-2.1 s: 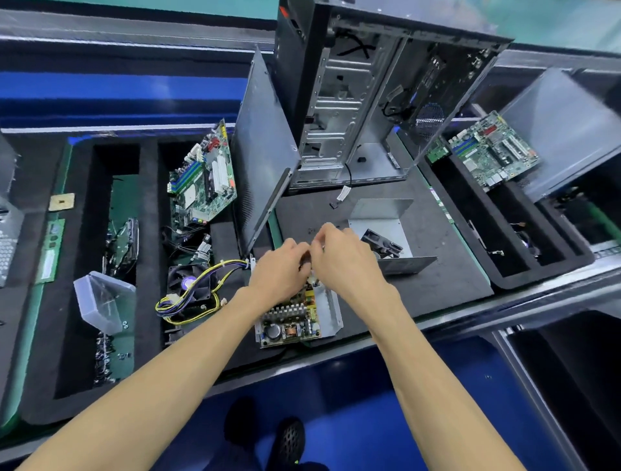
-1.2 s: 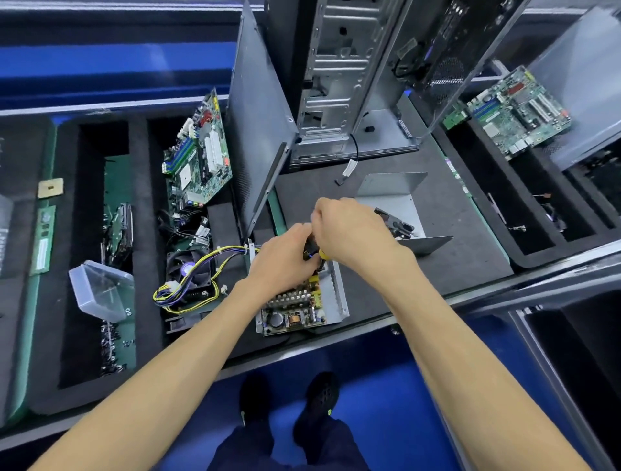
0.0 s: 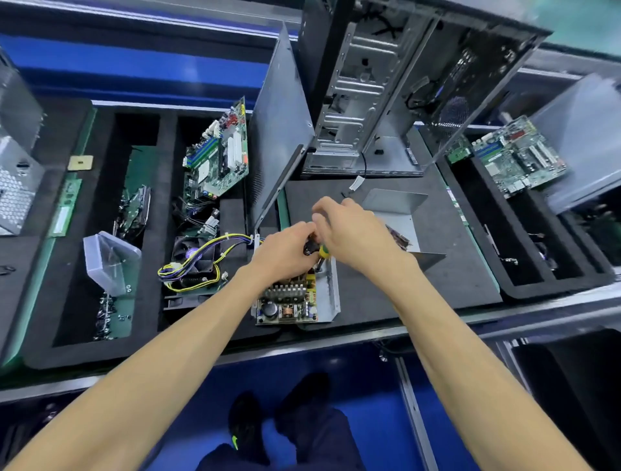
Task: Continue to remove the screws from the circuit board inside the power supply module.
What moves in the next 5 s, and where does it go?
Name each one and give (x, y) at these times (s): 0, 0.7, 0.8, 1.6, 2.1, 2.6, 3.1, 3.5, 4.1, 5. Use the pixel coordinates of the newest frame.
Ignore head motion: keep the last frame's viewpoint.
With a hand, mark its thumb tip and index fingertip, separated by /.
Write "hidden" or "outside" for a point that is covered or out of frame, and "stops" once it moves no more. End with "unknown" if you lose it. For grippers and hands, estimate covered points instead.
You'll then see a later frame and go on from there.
green and yellow screwdriver: (324, 251) (321, 239) (324, 239) (322, 241) (321, 242) (322, 240) (322, 239) (322, 252) (322, 252) (314, 243)
left hand: (318, 252)/(318, 240) (315, 251)/(316, 240) (316, 252)/(317, 240) (317, 254)/(324, 246) (320, 254)/(318, 241) (318, 253)/(316, 243) (319, 252)/(317, 244) (318, 255)/(314, 245) (317, 252)/(317, 242) (313, 256)/(309, 254)
right hand: (318, 218)/(317, 206) (315, 236)/(303, 203) (317, 235)/(310, 205) (321, 224)/(335, 222) (324, 240)/(329, 225) (322, 224)/(324, 208) (316, 232)/(321, 217) (317, 221)/(328, 213) (318, 221)/(320, 211) (308, 251)/(301, 224)

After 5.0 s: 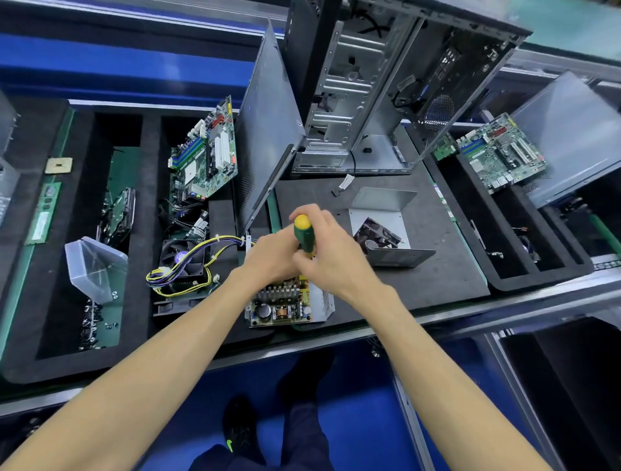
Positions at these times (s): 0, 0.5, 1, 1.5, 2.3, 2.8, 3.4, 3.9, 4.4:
green and yellow screwdriver: (307, 243) (372, 230) (343, 272) (340, 276) (345, 273) (345, 235) (327, 233) (326, 235) (320, 236)
left hand: (306, 256)/(302, 254) (313, 250)/(316, 242) (312, 256)/(311, 253) (309, 262)/(308, 254) (314, 256)/(311, 257) (307, 252)/(310, 253) (309, 256)/(305, 252) (309, 257)/(307, 253) (302, 251)/(299, 254)
right hand: (302, 251)/(294, 224) (387, 184)/(382, 199) (317, 245)/(332, 245) (318, 252)/(329, 249) (326, 238)/(338, 251) (345, 202)/(355, 226) (313, 219)/(332, 226) (311, 221)/(329, 228) (302, 229)/(319, 235)

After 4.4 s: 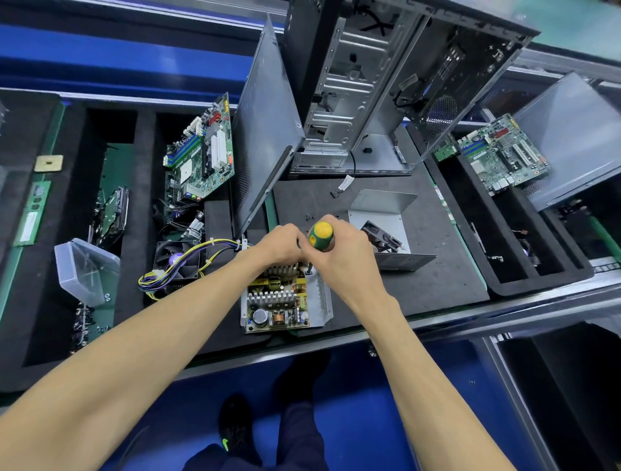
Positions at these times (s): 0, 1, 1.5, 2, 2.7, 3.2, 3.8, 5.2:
green and yellow screwdriver: (319, 242) (318, 244) (317, 243) (314, 242) (316, 247) (319, 244) (336, 236) (318, 239)
left hand: (300, 254)/(297, 258) (304, 259)/(307, 261) (306, 257)/(306, 260) (294, 258)/(295, 266) (301, 257)/(301, 266) (303, 254)/(293, 262) (312, 278)/(306, 260) (307, 258)/(298, 259)
right hand: (300, 235)/(318, 240) (313, 239)/(319, 226) (313, 238)/(317, 225) (303, 239)/(319, 227) (306, 225)/(318, 223) (312, 229)/(316, 220) (339, 199)/(349, 214) (305, 226)/(317, 226)

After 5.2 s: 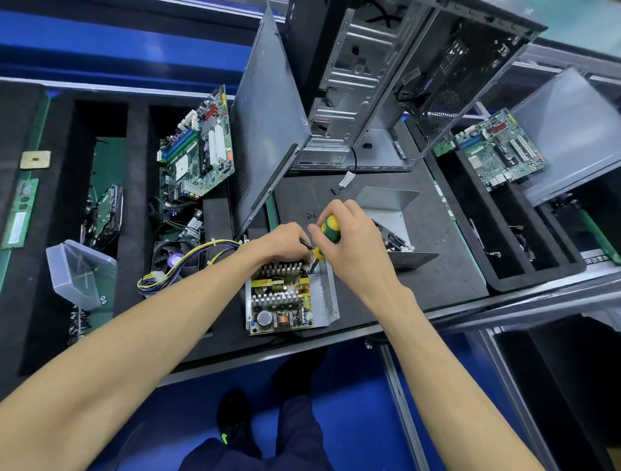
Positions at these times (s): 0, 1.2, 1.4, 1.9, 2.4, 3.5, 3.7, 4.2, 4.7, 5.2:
green and yellow screwdriver: (325, 240) (313, 235) (328, 236) (316, 242) (309, 242) (323, 227) (326, 228) (346, 227) (338, 226) (324, 229)
open power supply module with circuit board: (290, 287) (290, 282) (289, 282) (272, 288) (264, 289) (298, 281) (299, 279) (298, 280) (287, 283) (287, 284)
left hand: (310, 256)/(301, 258) (301, 245)/(293, 254) (306, 247)/(303, 245) (289, 251)/(285, 259) (282, 255)/(279, 257) (303, 248)/(310, 241) (304, 249)/(308, 241) (310, 248)/(318, 250) (303, 248)/(302, 247) (296, 249)/(302, 253)
right hand: (311, 226)/(323, 227) (303, 220)/(314, 216) (321, 220)/(334, 215) (310, 228)/(320, 225) (298, 231)/(307, 226) (312, 213)/(322, 208) (312, 217)/(330, 215) (337, 216)/(352, 215) (327, 218)/(342, 213) (313, 219)/(327, 213)

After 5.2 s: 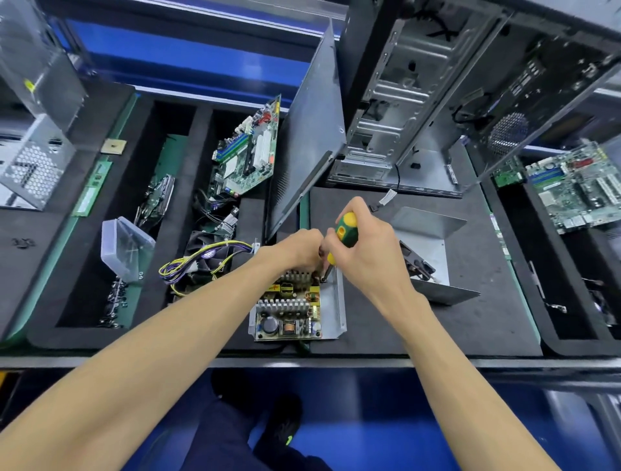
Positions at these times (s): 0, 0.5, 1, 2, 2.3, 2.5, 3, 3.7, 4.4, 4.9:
right hand: (329, 231)/(345, 226) (321, 231)/(340, 227) (320, 230)/(338, 227) (322, 231)/(341, 229) (323, 232)/(341, 229) (322, 233)/(340, 230) (317, 235)/(342, 234) (326, 232)/(346, 234) stops

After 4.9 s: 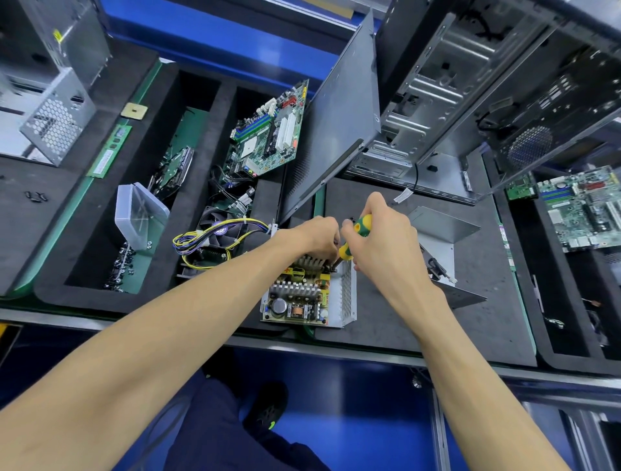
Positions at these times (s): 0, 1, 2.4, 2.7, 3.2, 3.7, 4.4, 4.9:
green and yellow screwdriver: (354, 238) (353, 235) (361, 239) (350, 232) (346, 229) (324, 232) (327, 230) (340, 228)
left hand: (331, 251)/(327, 251) (331, 255)/(331, 250) (333, 260)/(332, 263) (360, 206)/(355, 216) (344, 230)/(357, 217) (322, 228)/(332, 218) (325, 226)/(337, 217) (353, 228)/(346, 212)
right hand: (348, 217)/(367, 222) (339, 226)/(359, 228) (345, 226)/(363, 243) (335, 243)/(347, 244) (335, 266)/(364, 225) (349, 269)/(342, 265) (351, 270)/(341, 265) (352, 269)/(340, 255)

